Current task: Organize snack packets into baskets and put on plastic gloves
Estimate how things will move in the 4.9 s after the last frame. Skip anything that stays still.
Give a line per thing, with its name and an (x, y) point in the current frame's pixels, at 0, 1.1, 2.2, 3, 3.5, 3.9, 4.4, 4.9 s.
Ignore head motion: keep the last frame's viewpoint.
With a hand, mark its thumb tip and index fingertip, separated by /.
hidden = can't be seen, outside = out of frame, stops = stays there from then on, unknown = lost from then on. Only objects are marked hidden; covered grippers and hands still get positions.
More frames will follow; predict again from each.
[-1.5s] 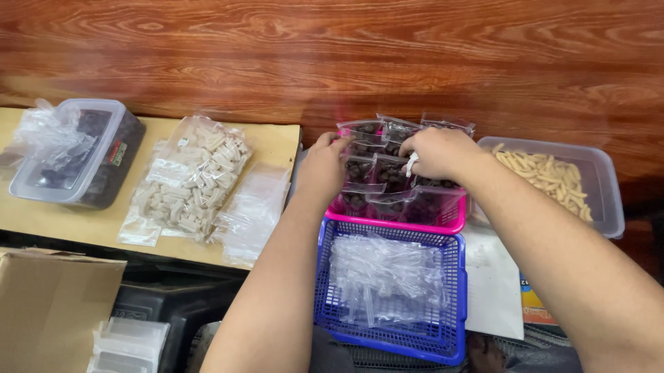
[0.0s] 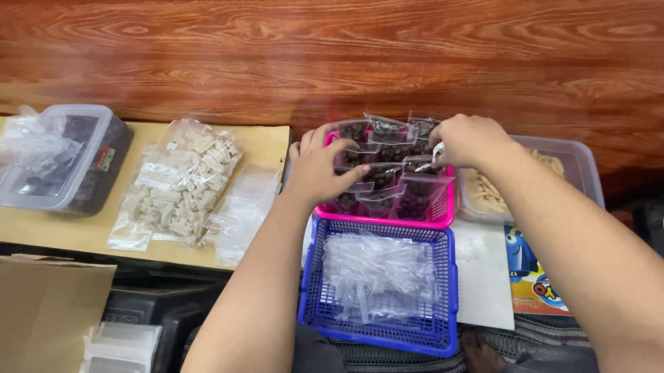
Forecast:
crumpled white tissue: (437, 154) (380, 166) (392, 173) (395, 159) (381, 163) (380, 173) (382, 169) (445, 193)
left hand: (364, 168)/(356, 147) (338, 180)/(342, 143) (345, 187)/(347, 143) (348, 187)/(348, 145) (347, 188)/(345, 143) (344, 189)/(343, 142) (346, 198)/(333, 130) (451, 209)/(451, 165)
right hand: (435, 161)/(434, 149) (386, 170)/(381, 158) (391, 182)/(386, 167) (401, 159)/(394, 152) (375, 164)/(376, 153) (382, 179)/(379, 166) (374, 179)/(377, 160) (462, 136)/(421, 169)

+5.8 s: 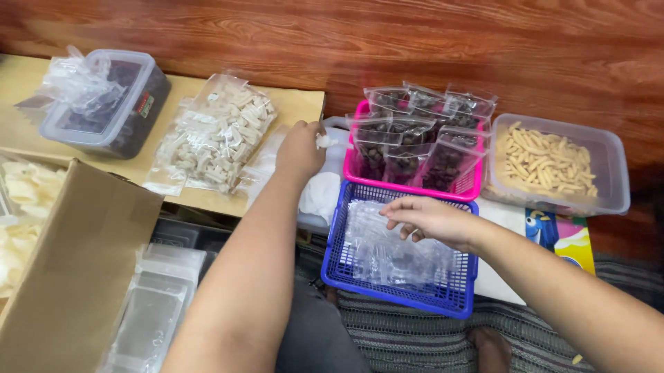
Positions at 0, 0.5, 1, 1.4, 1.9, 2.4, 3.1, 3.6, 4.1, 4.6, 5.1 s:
clear plastic glove: (399, 245) (399, 245) (399, 245) (399, 245) (399, 245) (400, 220) (429, 190) (450, 183) (437, 164) (483, 164) (468, 170)
left hand: (322, 150)/(323, 136) (337, 163)/(335, 159) (331, 158)/(322, 137) (342, 160)/(328, 136) (371, 198)/(356, 179) (372, 204)/(354, 200) (387, 207)/(389, 189) (433, 218)/(421, 218) (461, 188)/(482, 196) (493, 212)/(495, 234) (498, 220)/(495, 191)
right hand: (389, 214)/(381, 214) (400, 242)/(386, 245) (449, 250)/(440, 234) (484, 253)/(477, 235) (437, 249)/(451, 246) (421, 202)/(425, 206) (464, 180)/(453, 186) (490, 187)/(480, 191) (517, 175)/(498, 163) (532, 186)/(539, 151) (507, 181)/(484, 176)

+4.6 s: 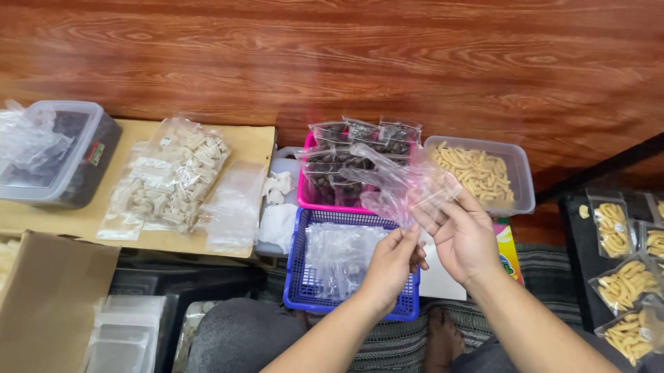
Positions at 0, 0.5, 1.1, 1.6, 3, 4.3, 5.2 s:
clear plastic glove: (405, 186) (395, 191) (401, 183) (401, 182) (404, 188) (423, 182) (408, 185)
left hand: (416, 227)/(420, 245) (419, 234)/(413, 210) (411, 220)/(413, 212) (426, 216)/(424, 216) (440, 237)/(438, 237) (379, 184)/(372, 178) (432, 217)/(434, 218)
right hand: (439, 204)/(442, 174) (427, 198)/(410, 195) (430, 194)/(431, 177) (436, 184)/(422, 171) (438, 180)/(417, 159) (472, 167)/(434, 150) (442, 179)/(426, 151)

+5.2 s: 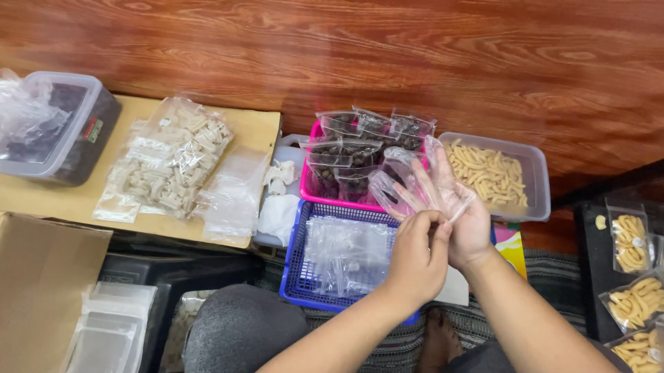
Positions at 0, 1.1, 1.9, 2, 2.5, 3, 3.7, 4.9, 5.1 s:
clear plastic glove: (420, 186) (434, 216) (439, 198) (434, 198) (437, 197) (449, 186) (443, 185) (446, 189) (454, 192)
left hand: (444, 224)/(446, 224) (401, 184)/(410, 186) (386, 171)/(385, 173) (377, 167)/(378, 168) (389, 164)/(377, 148) (402, 197)/(401, 192) (456, 225)/(451, 201) (472, 235)/(451, 248) (476, 239)/(453, 257)
right hand: (457, 182)/(442, 150) (434, 198)/(410, 187) (465, 181)/(425, 188) (463, 181)/(422, 188) (474, 174)/(411, 188) (495, 174)/(437, 158) (471, 179)/(446, 154) (462, 159)/(441, 151) (475, 162)/(436, 148)

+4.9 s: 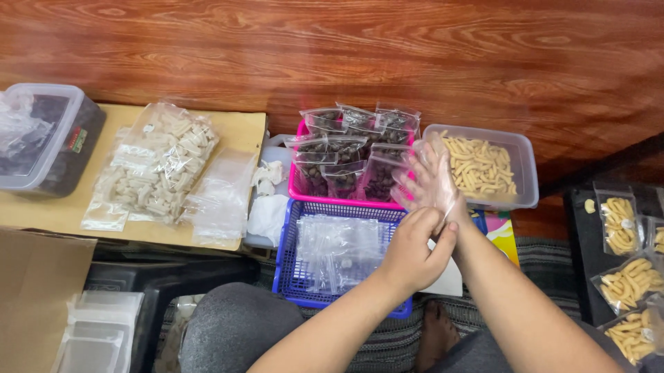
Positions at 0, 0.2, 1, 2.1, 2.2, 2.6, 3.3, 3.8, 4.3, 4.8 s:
clear plastic glove: (431, 181) (438, 183) (450, 195) (422, 209) (417, 211) (393, 205) (451, 187) (460, 187) (462, 175) (467, 180)
left hand: (456, 225)/(436, 239) (460, 229)/(439, 248) (469, 258)/(462, 264) (393, 228)/(396, 213) (396, 223)/(400, 210) (423, 232)/(412, 229) (417, 216)/(424, 206) (453, 237)/(459, 239) (449, 225)/(442, 227) (464, 248)/(450, 248)
right hand: (446, 150)/(427, 143) (459, 153)/(421, 142) (449, 168)/(440, 138) (389, 228)/(380, 195) (383, 232)/(376, 199) (358, 231)/(360, 207) (412, 180)/(410, 153) (421, 154)/(432, 130) (437, 138)/(445, 118) (514, 130)/(447, 112)

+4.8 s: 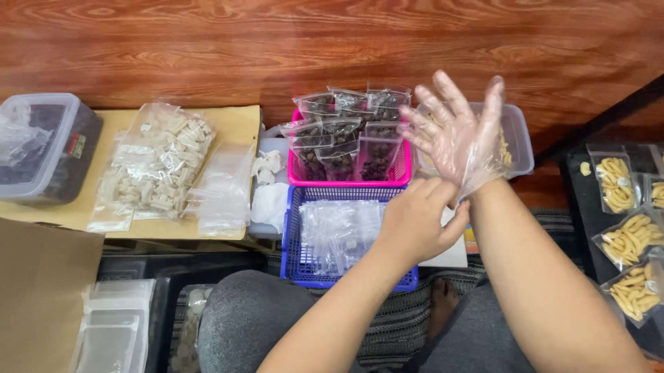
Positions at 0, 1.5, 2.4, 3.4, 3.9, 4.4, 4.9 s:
clear plastic glove: (462, 140) (467, 136) (459, 163) (454, 146) (444, 146) (419, 163) (394, 199)
left hand: (464, 206)/(450, 207) (450, 194)/(456, 204) (458, 185)/(457, 180) (460, 204)/(459, 208) (448, 178)/(448, 208) (445, 198)/(440, 230) (370, 251)/(354, 253)
right hand: (502, 85)/(436, 77) (520, 100)/(470, 66) (407, 165)/(413, 149) (414, 114)/(425, 82) (394, 133)/(403, 121) (377, 157)/(405, 165) (367, 214)/(360, 205)

